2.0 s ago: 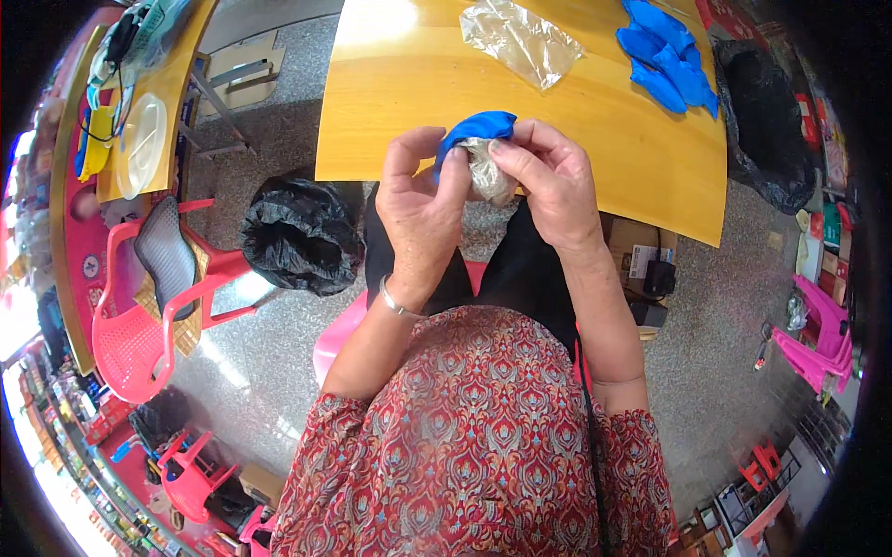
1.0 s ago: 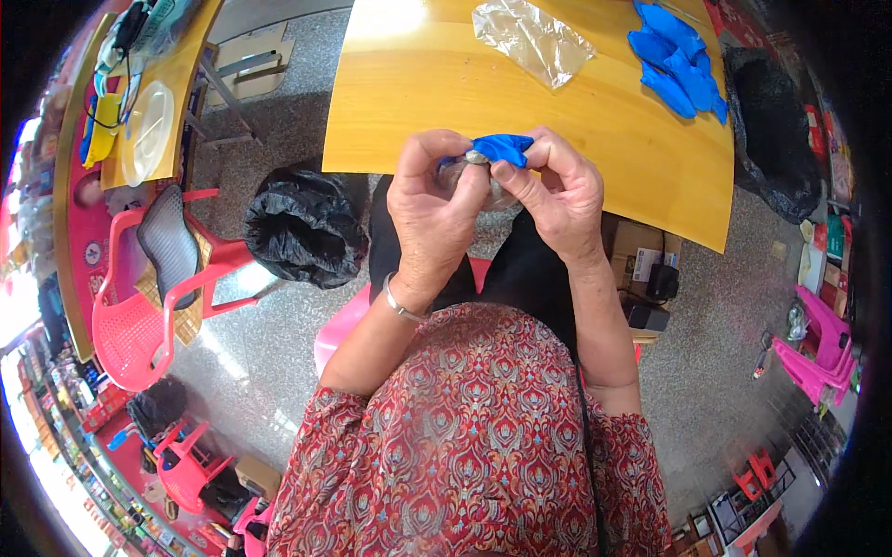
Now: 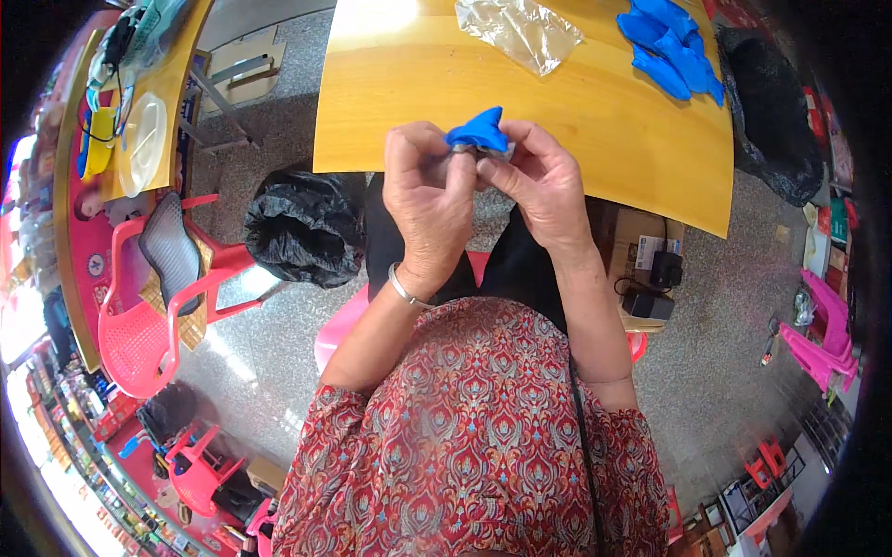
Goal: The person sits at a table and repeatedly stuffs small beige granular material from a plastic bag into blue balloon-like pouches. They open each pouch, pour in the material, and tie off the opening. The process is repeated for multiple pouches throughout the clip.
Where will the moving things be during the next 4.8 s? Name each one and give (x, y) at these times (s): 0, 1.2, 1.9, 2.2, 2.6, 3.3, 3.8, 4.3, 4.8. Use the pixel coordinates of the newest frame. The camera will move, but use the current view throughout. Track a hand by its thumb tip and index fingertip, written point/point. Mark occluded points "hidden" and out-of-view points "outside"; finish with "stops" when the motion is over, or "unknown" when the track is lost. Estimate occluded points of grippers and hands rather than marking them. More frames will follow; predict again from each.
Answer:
blue balloon-like pouch: (479, 132) (476, 146) (498, 131) (500, 132) (507, 133) (478, 130) (484, 142) (484, 134) (480, 144)
small plastic bag of beige granules: (467, 162) (496, 186) (506, 176) (512, 174) (527, 168) (510, 159) (488, 193) (489, 183) (497, 191)
left hand: (457, 149)/(443, 145) (454, 164)/(459, 160) (478, 173)/(469, 158) (475, 164)/(469, 158) (496, 172)/(488, 163) (486, 164)/(476, 156) (475, 175)/(472, 167) (484, 180)/(476, 162) (489, 174)/(471, 166)
right hand: (486, 167)/(487, 133) (487, 166)/(489, 142) (491, 155)/(499, 133) (493, 154)/(508, 136) (509, 145)/(523, 135) (527, 169)/(538, 125) (505, 199)/(497, 169) (504, 190)/(493, 156) (518, 186)/(501, 163)

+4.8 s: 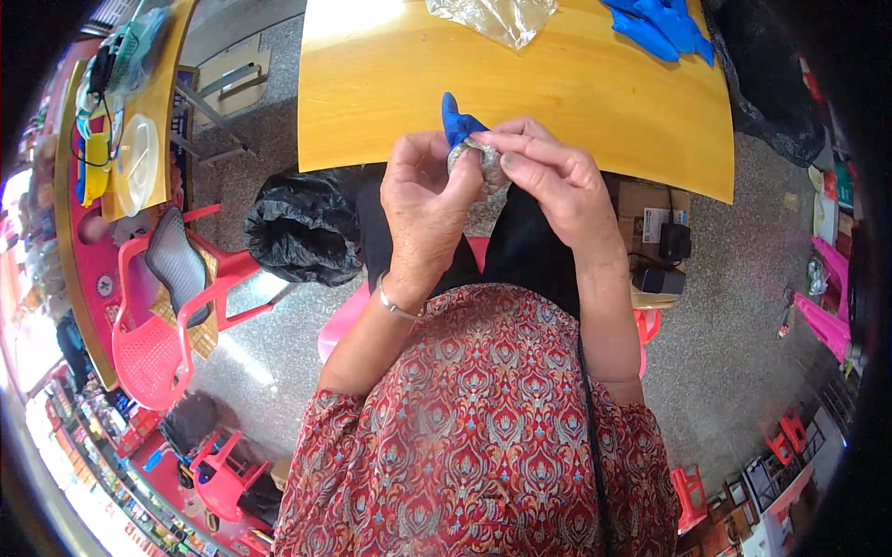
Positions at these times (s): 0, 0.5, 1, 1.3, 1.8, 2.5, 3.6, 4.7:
blue balloon-like pouch: (459, 124) (464, 131) (444, 126) (430, 125) (425, 131) (429, 135) (411, 160) (432, 133)
small plastic bag of beige granules: (481, 170) (480, 174) (462, 173) (450, 174) (432, 172) (436, 177) (448, 185) (467, 150)
left hand: (472, 154)/(452, 147) (472, 157)/(463, 130) (455, 151)/(444, 123) (440, 155)/(431, 117) (431, 145)/(428, 132) (434, 180)/(427, 140) (393, 162)/(409, 154) (422, 149)/(433, 132)
right hand: (501, 163)/(481, 141) (490, 166)/(491, 136) (479, 167)/(474, 142) (467, 167)/(464, 145) (459, 174)/(458, 156) (468, 169)/(456, 145) (434, 202)/(442, 163) (459, 168)/(453, 135)

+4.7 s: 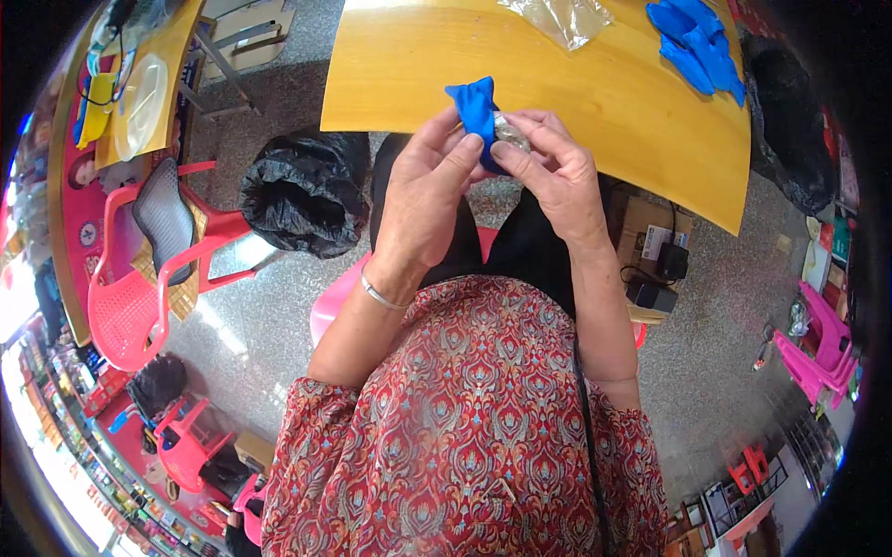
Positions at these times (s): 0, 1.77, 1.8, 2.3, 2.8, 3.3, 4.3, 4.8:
blue balloon-like pouch: (477, 113) (503, 106) (505, 106) (517, 84) (488, 84) (479, 83) (473, 86) (479, 80)
small plastic bag of beige granules: (509, 136) (525, 130) (527, 128) (523, 106) (505, 101) (493, 95) (490, 92) (507, 88)
left hand: (467, 127)/(477, 112) (495, 144)/(479, 113) (500, 146)/(475, 111) (493, 120)/(486, 108) (471, 112)/(467, 106) (461, 105)/(453, 98) (451, 94)/(445, 95) (470, 102)/(462, 87)
right hand: (498, 153)/(496, 119) (512, 122)/(528, 69) (515, 119)/(531, 69) (516, 102)/(546, 61) (513, 122)/(501, 94) (509, 113)/(498, 87) (501, 103)/(493, 87) (507, 103)/(492, 82)

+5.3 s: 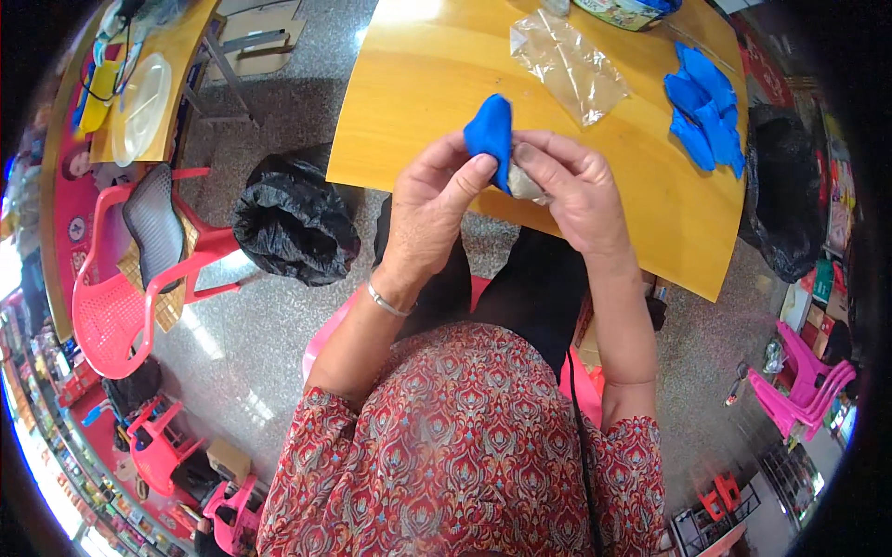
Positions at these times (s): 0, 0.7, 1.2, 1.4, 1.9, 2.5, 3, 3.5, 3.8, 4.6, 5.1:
blue balloon-like pouch: (491, 134) (496, 213) (482, 215) (474, 223) (497, 262) (480, 262) (477, 243) (475, 244) (477, 248) (520, 248) (511, 249)
small plastic bag of beige granules: (525, 180) (523, 241) (500, 253) (486, 272) (499, 312) (495, 315) (481, 289) (483, 283) (490, 283) (527, 270) (529, 277)
left hand: (489, 164)/(489, 136) (507, 258)/(510, 213) (486, 253)/(497, 205) (462, 253)/(496, 223) (489, 308)/(515, 265) (481, 283)/(478, 243) (467, 241)/(451, 212) (453, 247)/(450, 236) (452, 262)/(444, 259) (505, 276)/(495, 265) (502, 277)/(500, 271)
right hand: (524, 155)/(503, 138) (520, 250)/(517, 224) (499, 268)/(503, 224) (533, 271)/(522, 242) (514, 275)/(529, 267) (506, 289)/(521, 290) (483, 287)/(502, 274) (473, 283)/(492, 271) (474, 280)/(498, 264) (523, 267)/(531, 248) (506, 284)/(531, 251)

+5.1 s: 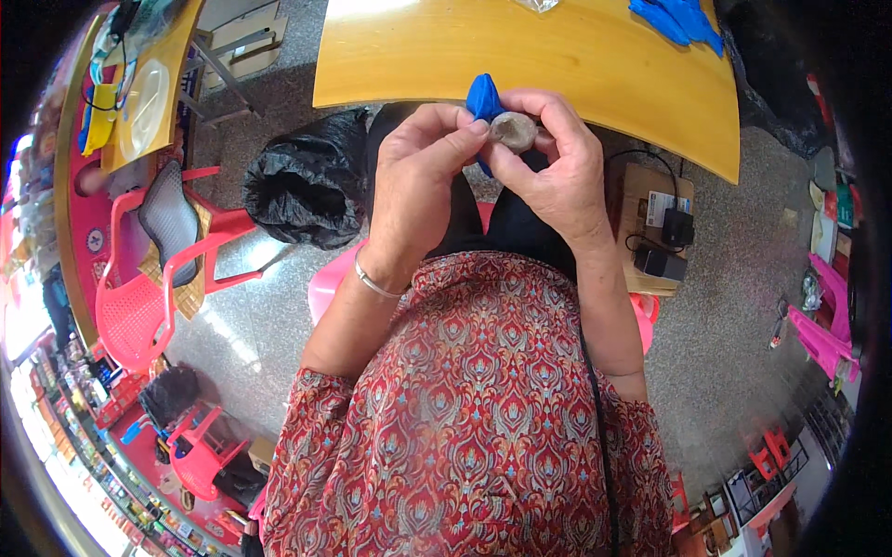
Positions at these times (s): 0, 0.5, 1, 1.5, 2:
blue balloon-like pouch: (484, 103) (500, 107) (527, 120) (515, 127) (492, 161)
small plastic bag of beige granules: (513, 132) (530, 132) (555, 125) (553, 127) (514, 169)
left hand: (480, 126)/(477, 125) (494, 141)/(484, 138) (510, 115)/(523, 102) (510, 127)/(513, 117) (489, 122)/(504, 105)
right hand: (492, 145)/(506, 105) (513, 139)/(526, 114) (538, 125)/(552, 102) (542, 127)/(553, 112) (512, 177)/(517, 151)

